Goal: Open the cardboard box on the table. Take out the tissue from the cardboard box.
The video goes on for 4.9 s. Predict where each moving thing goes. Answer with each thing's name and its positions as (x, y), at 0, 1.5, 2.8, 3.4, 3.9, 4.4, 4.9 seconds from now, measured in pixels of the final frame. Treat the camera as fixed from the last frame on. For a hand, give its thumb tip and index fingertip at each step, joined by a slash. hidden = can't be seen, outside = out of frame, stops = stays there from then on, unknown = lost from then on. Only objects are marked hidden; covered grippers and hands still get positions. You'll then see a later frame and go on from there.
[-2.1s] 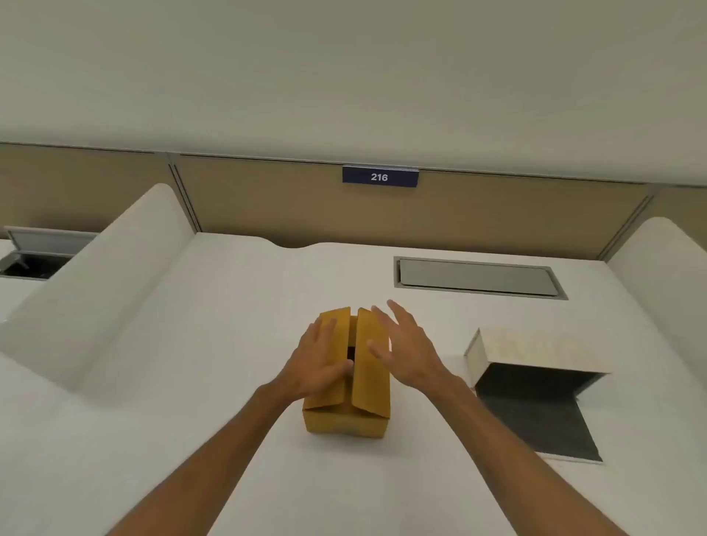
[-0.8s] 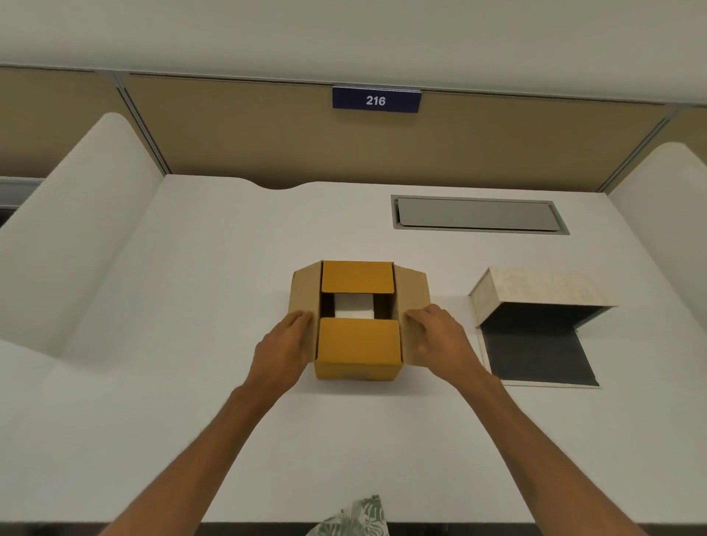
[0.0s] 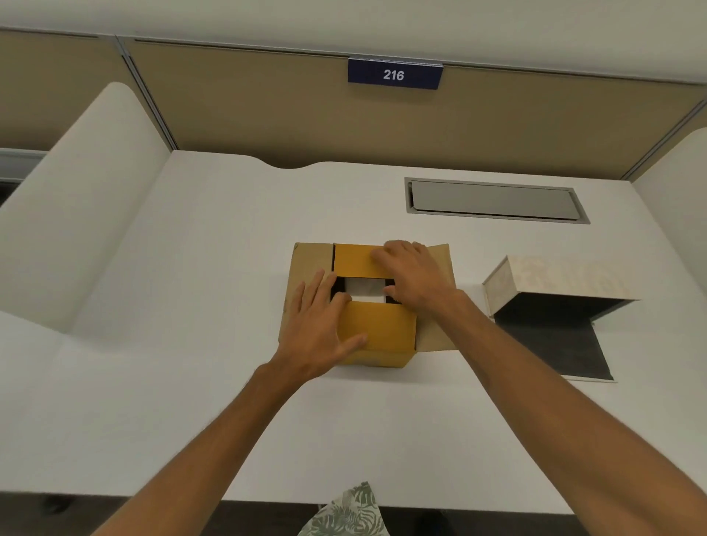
stack of white tissues: (366, 291) (366, 291) (359, 298) (360, 298) (359, 292) (381, 280) (520, 292)
left hand: (369, 334)/(349, 298) (362, 373)/(324, 310) (365, 367)/(329, 313) (364, 362)/(325, 308) (368, 364)/(327, 307) (375, 370)/(328, 306) (448, 350)/(408, 290)
right hand: (386, 286)/(378, 257) (369, 251)/(377, 228) (349, 302)/(381, 298) (354, 298)/(372, 302) (352, 286)/(369, 290) (368, 266)/(392, 265) (461, 270)/(490, 253)

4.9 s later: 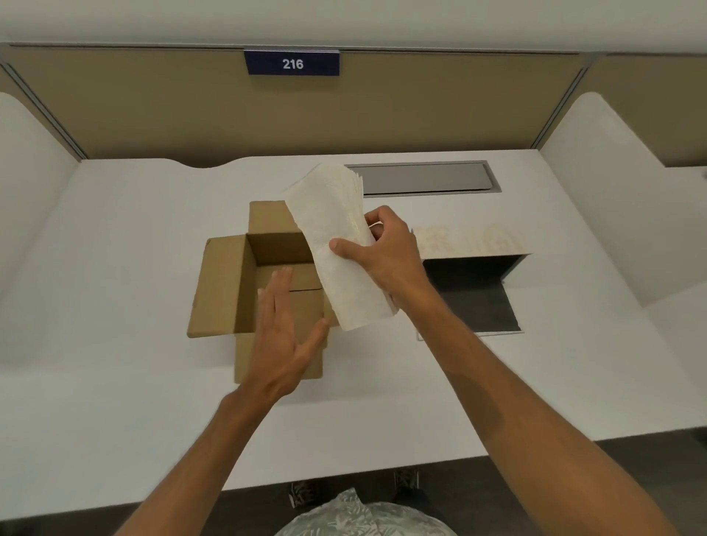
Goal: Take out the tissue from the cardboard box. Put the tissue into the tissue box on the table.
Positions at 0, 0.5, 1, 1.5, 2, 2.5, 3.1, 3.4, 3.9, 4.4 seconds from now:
stack of white tissues: (340, 246) (464, 309) (488, 365) (481, 364) (480, 365) (494, 363) (496, 359) (494, 359) (495, 358) (511, 349)
left hand: (328, 317)/(288, 266) (453, 351)/(417, 285) (471, 388)/(466, 352) (463, 389)/(455, 354) (456, 393)/(445, 357) (508, 380)/(489, 340) (506, 375)/(487, 342) (507, 374)/(487, 340) (504, 373)/(488, 343) (509, 370)/(493, 334)
right hand: (331, 240)/(362, 222) (451, 326)/(451, 295) (479, 385)/(466, 352) (485, 381)/(471, 344) (490, 379)/(477, 341) (498, 384)/(493, 331) (527, 395)/(527, 341) (524, 397)/(528, 343) (514, 379)/(532, 327) (522, 359)/(528, 331)

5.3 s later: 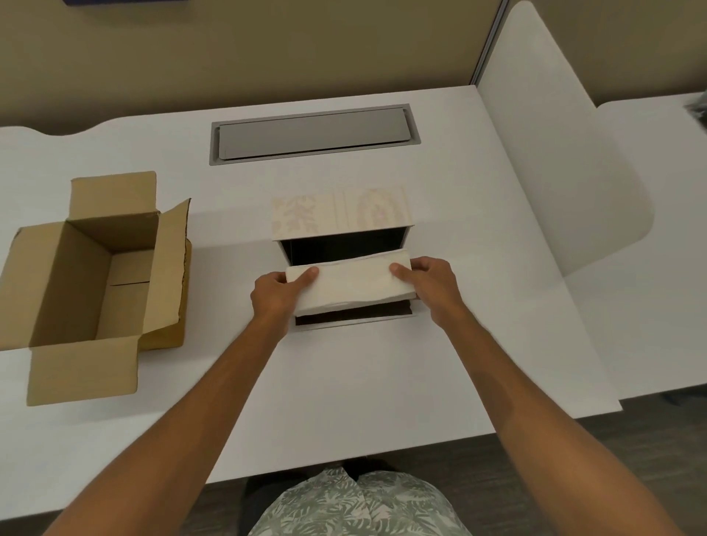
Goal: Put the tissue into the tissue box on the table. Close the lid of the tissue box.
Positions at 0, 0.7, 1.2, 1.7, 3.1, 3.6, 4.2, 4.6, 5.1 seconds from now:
cream patterned tissue box: (346, 250) (346, 250) (346, 250) (346, 250) (343, 253) (342, 265) (346, 273) stops
left hand: (314, 266)/(297, 276) (310, 260)/(290, 269) (311, 274)/(291, 272) (309, 277)/(290, 273) (356, 320)/(353, 278) (349, 332)/(347, 301) (308, 302)/(302, 259) (310, 321)/(305, 280) (307, 323)/(302, 286)
right hand: (392, 264)/(403, 263) (390, 261)/(400, 267) (387, 264)/(402, 263) (386, 265)/(400, 263) (368, 230)/(362, 191) (369, 263)/(369, 219) (382, 300)/(372, 253) (388, 312)/(377, 276) (395, 314)/(375, 276)

